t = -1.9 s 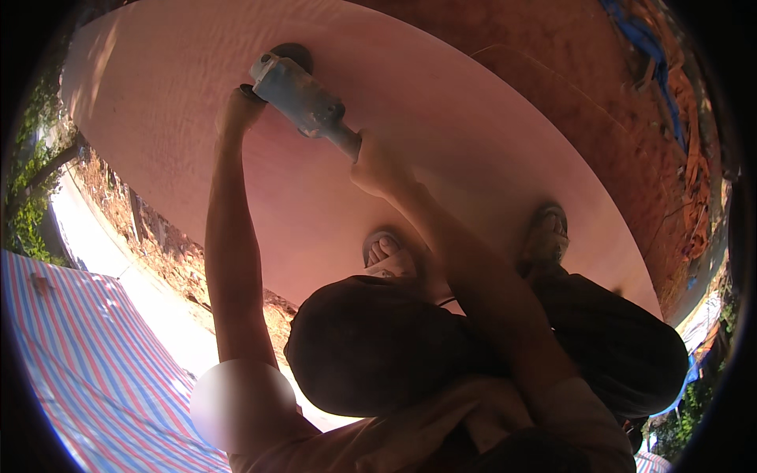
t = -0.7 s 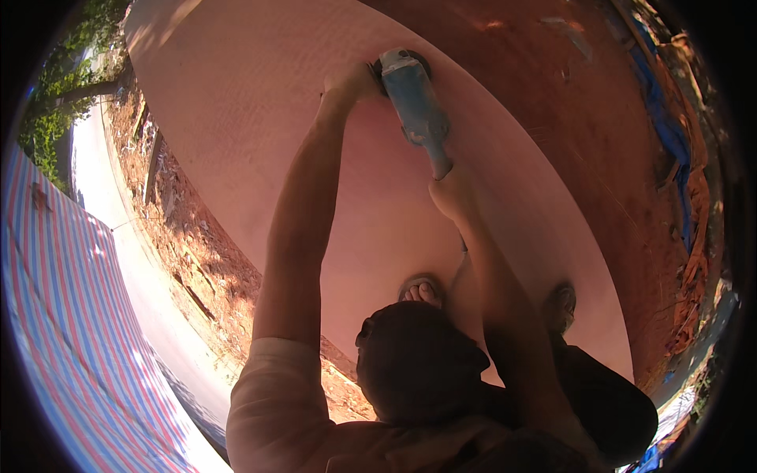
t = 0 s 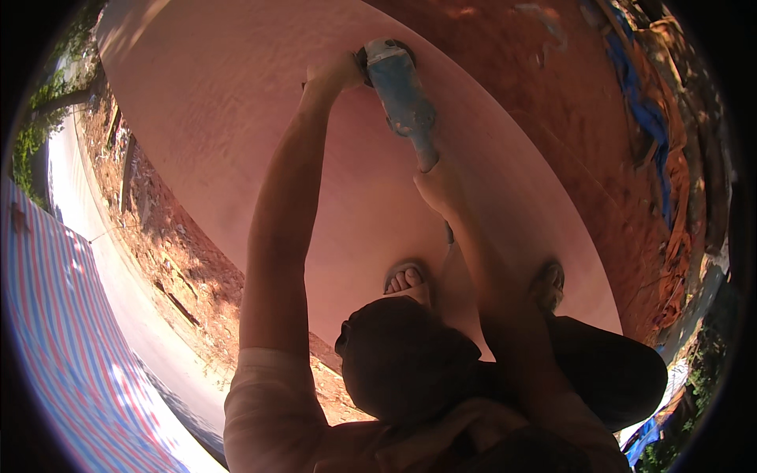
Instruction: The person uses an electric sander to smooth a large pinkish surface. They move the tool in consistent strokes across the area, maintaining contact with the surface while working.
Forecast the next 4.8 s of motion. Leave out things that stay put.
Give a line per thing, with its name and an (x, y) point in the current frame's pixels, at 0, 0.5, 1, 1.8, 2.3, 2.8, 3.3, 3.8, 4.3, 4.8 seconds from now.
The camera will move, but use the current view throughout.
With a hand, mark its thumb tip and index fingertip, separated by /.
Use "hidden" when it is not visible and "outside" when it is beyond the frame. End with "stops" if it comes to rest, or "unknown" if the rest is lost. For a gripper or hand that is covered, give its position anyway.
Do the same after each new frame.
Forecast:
blue electric sander: (400, 95) (439, 123) (396, 92) (411, 78) (494, 150) (422, 76) (450, 102) (447, 84) (454, 109) (508, 169)
left hand: (356, 78)/(353, 76) (395, 97)/(393, 95) (352, 65)/(347, 66) (368, 53)/(364, 53) (452, 113)/(449, 113) (379, 50)/(374, 50) (402, 70)/(400, 70) (402, 53)/(401, 51) (407, 78)/(404, 76) (469, 129)/(462, 129)
right hand: (421, 173)/(425, 163) (440, 208)/(446, 201) (419, 170)/(431, 158) (422, 156)/(436, 149) (474, 232)/(478, 232) (434, 157)/(441, 152) (451, 184)/(459, 181) (447, 166)/(456, 164) (458, 191)/(468, 188) (485, 244)/(490, 243)

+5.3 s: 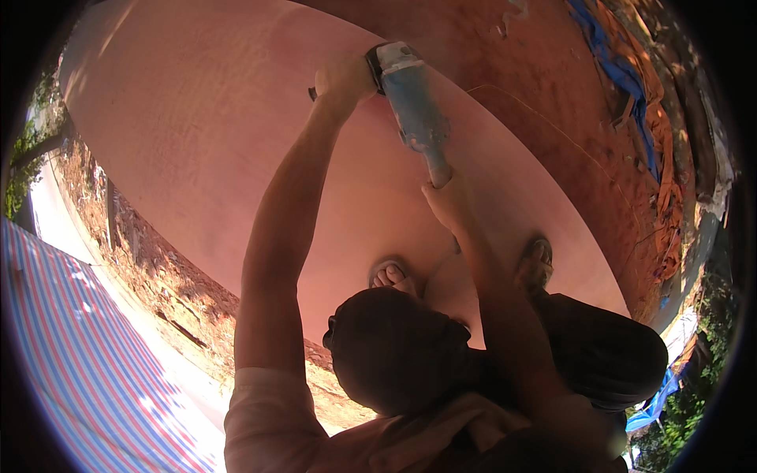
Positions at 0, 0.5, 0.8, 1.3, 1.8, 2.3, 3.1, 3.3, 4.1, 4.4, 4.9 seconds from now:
blue electric sander: (413, 104) (391, 94) (503, 175) (363, 126) (471, 159) (332, 180) (352, 141) (296, 199) (343, 133) (265, 235) (282, 202)
left hand: (367, 77)/(364, 78) (343, 73)/(342, 74) (468, 140)/(466, 138) (328, 109)/(313, 116) (422, 152)/(416, 143) (291, 192)/(284, 187) (312, 158)/(307, 156) (266, 222)/(265, 220) (310, 143)/(309, 141) (245, 253)/(246, 255) (254, 216)/(253, 220)
right hand: (424, 186)/(432, 176) (414, 172)/(421, 163) (482, 244)/(484, 247) (401, 195)/(407, 190) (482, 234)/(486, 231) (370, 224)/(383, 198) (390, 185)/(404, 165) (335, 228)/(343, 204) (378, 177)/(391, 158) (301, 251)/(306, 229) (324, 229)/(337, 213)

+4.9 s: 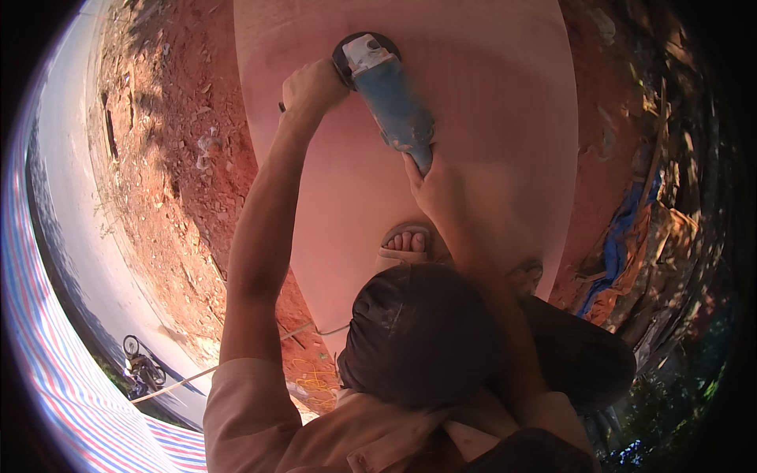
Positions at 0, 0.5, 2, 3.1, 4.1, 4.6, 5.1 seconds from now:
blue electric sander: (389, 98) (496, 112) (352, 89) (343, 89) (524, 124) (350, 91) (505, 96)
left hand: (345, 80)/(333, 82) (471, 74)/(457, 68) (318, 72)/(306, 72) (312, 77)/(301, 81) (502, 88)/(498, 85) (319, 76)/(307, 81) (474, 57)/(465, 55)
right hand: (404, 158)/(422, 155) (486, 164)/(494, 170) (374, 147)/(393, 146) (375, 145)/(392, 145) (498, 171)/(504, 178) (373, 151)/(391, 151) (487, 141)/(493, 151)

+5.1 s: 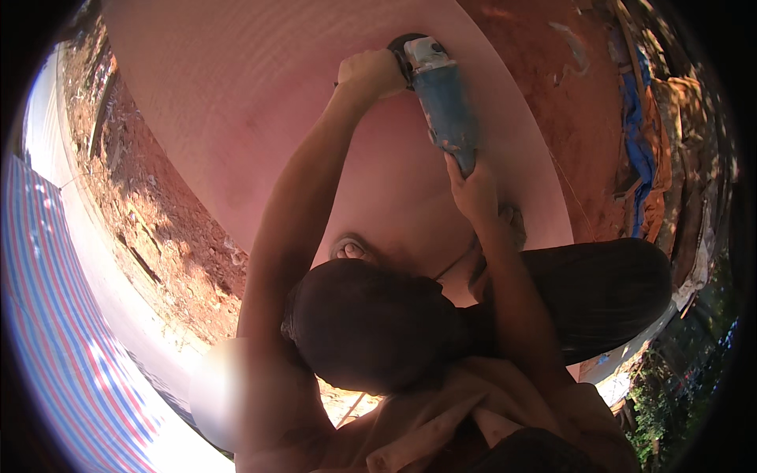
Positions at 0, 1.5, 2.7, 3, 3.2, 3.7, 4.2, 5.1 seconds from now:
blue electric sander: (442, 99) (303, 157) (385, 73) (287, 137) (290, 184) (259, 162) (289, 194) (294, 189)
left hand: (392, 81)/(384, 80) (273, 159)/(266, 170) (339, 77)/(333, 74) (258, 164)/(257, 165) (274, 211)/(275, 216) (242, 193)/(247, 199) (277, 225)/(287, 234) (281, 215)/(287, 225)
right hand: (447, 157)/(461, 157) (347, 199)/(365, 190) (413, 129)/(429, 120) (334, 165)/(351, 150) (334, 200)/(344, 177) (306, 177)/(316, 157) (344, 194)/(348, 170) (346, 192)/(351, 168)

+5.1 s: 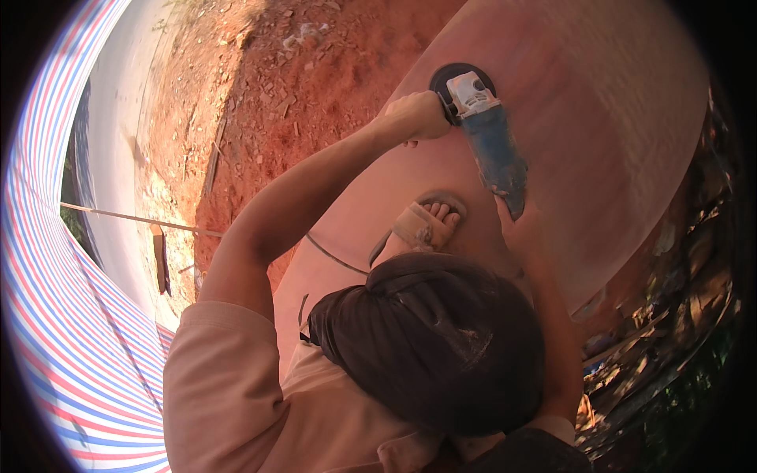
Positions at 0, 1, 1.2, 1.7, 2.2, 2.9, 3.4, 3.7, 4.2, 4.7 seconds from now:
blue electric sander: (487, 135) (494, 126) (543, 105) (486, 117) (503, 90) (404, 167) (485, 94) (451, 121) (498, 74) (448, 138)
left hand: (456, 122)/(437, 126) (459, 110)/(442, 116) (501, 79)/(487, 80) (447, 107)/(429, 114) (458, 77)/(442, 81) (381, 166)/(366, 185) (448, 91)/(423, 94) (409, 123)/(399, 132) (456, 63)/(439, 66) (417, 131)/(402, 144)
right hand: (504, 195)/(516, 189) (507, 184)/(520, 177) (538, 160)/(546, 159) (505, 176)/(518, 173) (516, 146)/(526, 145) (450, 211)/(462, 197) (503, 155)/(515, 148) (485, 177)/(498, 170) (512, 133)/(525, 138) (483, 191)/(496, 184)

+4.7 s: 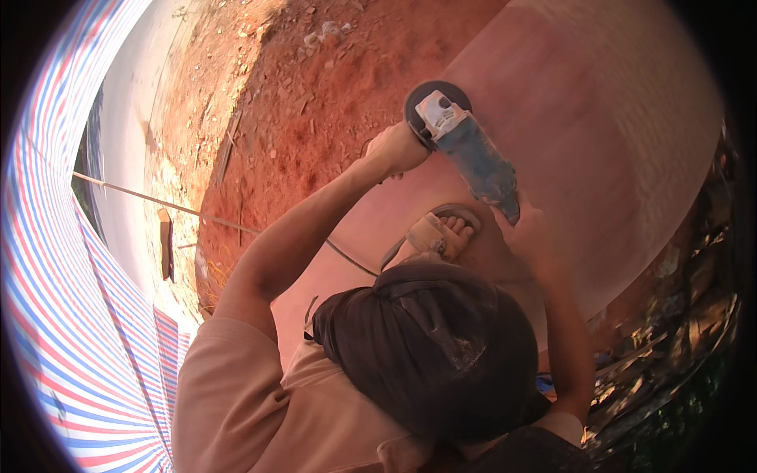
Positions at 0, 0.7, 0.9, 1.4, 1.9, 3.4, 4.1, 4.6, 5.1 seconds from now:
blue electric sander: (467, 150) (555, 110) (501, 151) (551, 123) (495, 160) (608, 186) (608, 162) (528, 119) (590, 87)
left hand: (438, 141)/(421, 152) (514, 90)/(497, 86) (467, 141)/(447, 147) (513, 103)/(496, 103) (476, 144)/(454, 146) (587, 144)/(578, 142) (583, 131)/(574, 123) (491, 107)/(479, 110) (550, 64)/(540, 67)
right hand: (498, 205)/(511, 199) (550, 169)/(555, 172) (518, 209)/(527, 203) (549, 182)/(557, 183) (510, 221)/(521, 217) (573, 232)/(581, 240) (578, 223)/(588, 227) (558, 184)/(561, 166) (587, 161)/(594, 155)

